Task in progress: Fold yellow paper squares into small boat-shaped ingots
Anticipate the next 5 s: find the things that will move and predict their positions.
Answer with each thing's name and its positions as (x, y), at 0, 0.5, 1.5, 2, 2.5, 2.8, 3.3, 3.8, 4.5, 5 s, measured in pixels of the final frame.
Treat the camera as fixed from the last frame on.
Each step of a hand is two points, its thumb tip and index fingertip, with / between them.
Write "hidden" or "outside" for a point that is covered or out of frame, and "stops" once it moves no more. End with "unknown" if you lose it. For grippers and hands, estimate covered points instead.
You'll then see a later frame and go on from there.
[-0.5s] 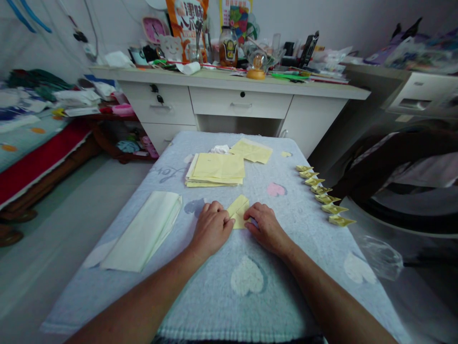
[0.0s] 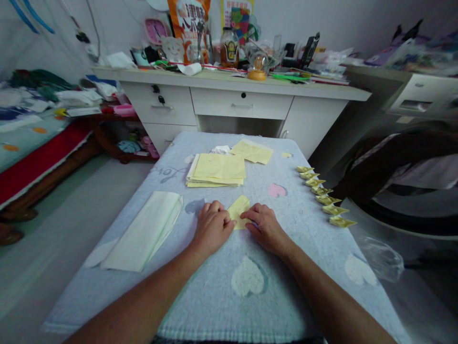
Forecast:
left hand: (233, 221)/(227, 227) (233, 222)/(228, 227) (233, 225)/(239, 217) (219, 227)/(237, 220) (219, 228)/(236, 220) (228, 226)/(236, 219) (235, 226)/(234, 218) (221, 228)/(229, 219) (227, 224)/(230, 204) (235, 222)/(232, 202)
right hand: (248, 224)/(240, 218) (246, 223)/(240, 217) (237, 224)/(239, 217) (242, 225)/(239, 211) (254, 227)/(238, 207) (256, 227)/(241, 208) (240, 226)/(242, 208) (242, 226)/(238, 199) (254, 214)/(257, 209) (248, 219)/(248, 217)

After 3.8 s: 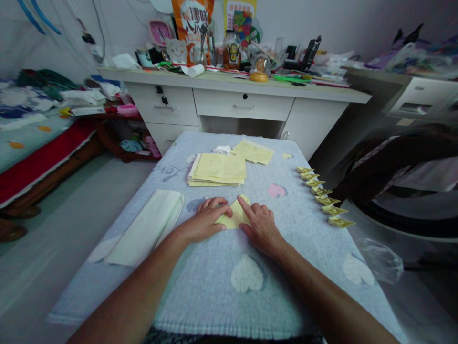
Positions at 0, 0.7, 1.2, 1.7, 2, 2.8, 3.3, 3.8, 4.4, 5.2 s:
folded yellow paper: (235, 214) (238, 213) (236, 215) (233, 212) (235, 216) (245, 234) (242, 227) stops
left hand: (221, 227)/(230, 218) (227, 223)/(231, 203) (235, 221)/(233, 201) (235, 209)/(235, 202) (235, 210)/(232, 199) (244, 226)/(240, 228) (237, 218)/(238, 211) (232, 225)/(239, 222) (235, 238)/(239, 229) (233, 233)/(237, 227)
right hand: (242, 225)/(238, 198) (254, 213)/(257, 208) (248, 218)/(248, 216) (248, 214)/(248, 215) (248, 215)/(251, 218) (248, 213)/(250, 221) (246, 218)/(249, 210) (247, 225)/(245, 221) (246, 237)/(244, 225) (246, 239)/(244, 225)

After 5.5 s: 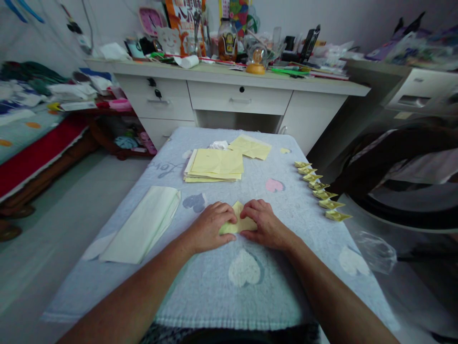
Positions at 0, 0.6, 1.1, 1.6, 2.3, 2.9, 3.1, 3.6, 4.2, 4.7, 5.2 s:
left hand: (234, 239)/(236, 226) (234, 238)/(239, 223) (232, 232)/(238, 223) (233, 229)/(238, 223) (236, 230)/(237, 223) (231, 218)/(228, 222) (230, 217)/(225, 221) (229, 217)/(225, 215) (235, 228)/(238, 227) (229, 234)/(234, 230) (212, 233)/(218, 230)
right hand: (244, 234)/(241, 221) (246, 234)/(241, 220) (246, 233)/(241, 220) (247, 232)/(242, 221) (245, 219)/(243, 220) (247, 218)/(249, 220) (248, 217)/(249, 218) (248, 217)/(251, 218) (251, 214)/(252, 209) (242, 217)/(244, 217) (235, 219)/(244, 215)

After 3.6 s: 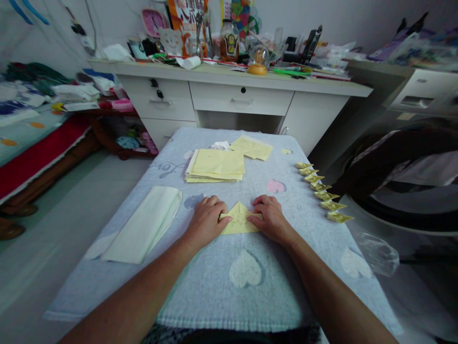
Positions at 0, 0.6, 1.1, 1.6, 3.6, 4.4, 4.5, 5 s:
folded yellow paper: (240, 219) (242, 218) (239, 216) (232, 220) (241, 207) (243, 209) (242, 209) (239, 209)
left hand: (230, 218)/(226, 215) (236, 228)/(239, 227) (230, 234)/(235, 230) (213, 234)/(219, 231) (236, 208)/(234, 199) (235, 219)/(241, 206) (229, 219)/(239, 214) (220, 215)/(230, 214)
right hand: (249, 218)/(253, 218) (252, 215)/(254, 210) (244, 218)/(245, 217) (236, 219)/(245, 216) unknown

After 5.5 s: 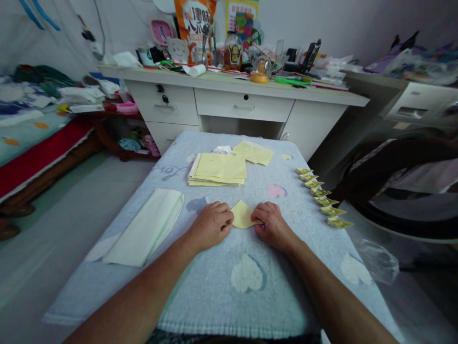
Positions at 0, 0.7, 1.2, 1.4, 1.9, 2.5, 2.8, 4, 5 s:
left hand: (228, 225)/(230, 226) (228, 214)/(225, 219) (227, 212)/(222, 217) (226, 213)/(221, 218) (225, 213)/(220, 218) (233, 224)/(246, 219) (235, 226)/(246, 219) (226, 229)/(236, 222) (210, 232)/(222, 223)
right hand: (259, 225)/(252, 223) (255, 214)/(257, 217) (255, 212)/(260, 217) (255, 212)/(260, 217) (256, 212)/(261, 218) (256, 211)/(260, 217) (256, 210)/(261, 217) (252, 232)/(237, 219) (267, 237)/(262, 219)

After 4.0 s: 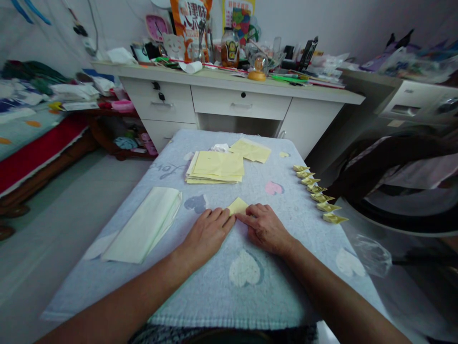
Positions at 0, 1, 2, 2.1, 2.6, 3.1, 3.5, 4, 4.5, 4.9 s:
folded yellow paper: (238, 207) (239, 209) (236, 209) (234, 209) (240, 201) (242, 203) (246, 208) (238, 211) (243, 216) (251, 213)
left hand: (224, 227)/(234, 220) (208, 229)/(220, 220) (235, 216)/(240, 208) (234, 212)/(238, 202) (236, 209)/(233, 199) (247, 222)/(239, 204) (236, 221)/(237, 192) (233, 213)/(236, 196) (240, 222)/(243, 198) (242, 224)/(248, 199)
right hand: (250, 229)/(235, 216) (264, 233)/(259, 216) (243, 216)/(239, 212) (242, 215)/(240, 215) (246, 206)/(244, 208) (241, 212)/(244, 206) (244, 213)/(244, 208) (245, 218)/(240, 208) (245, 213)/(242, 204) (249, 213)/(244, 205)

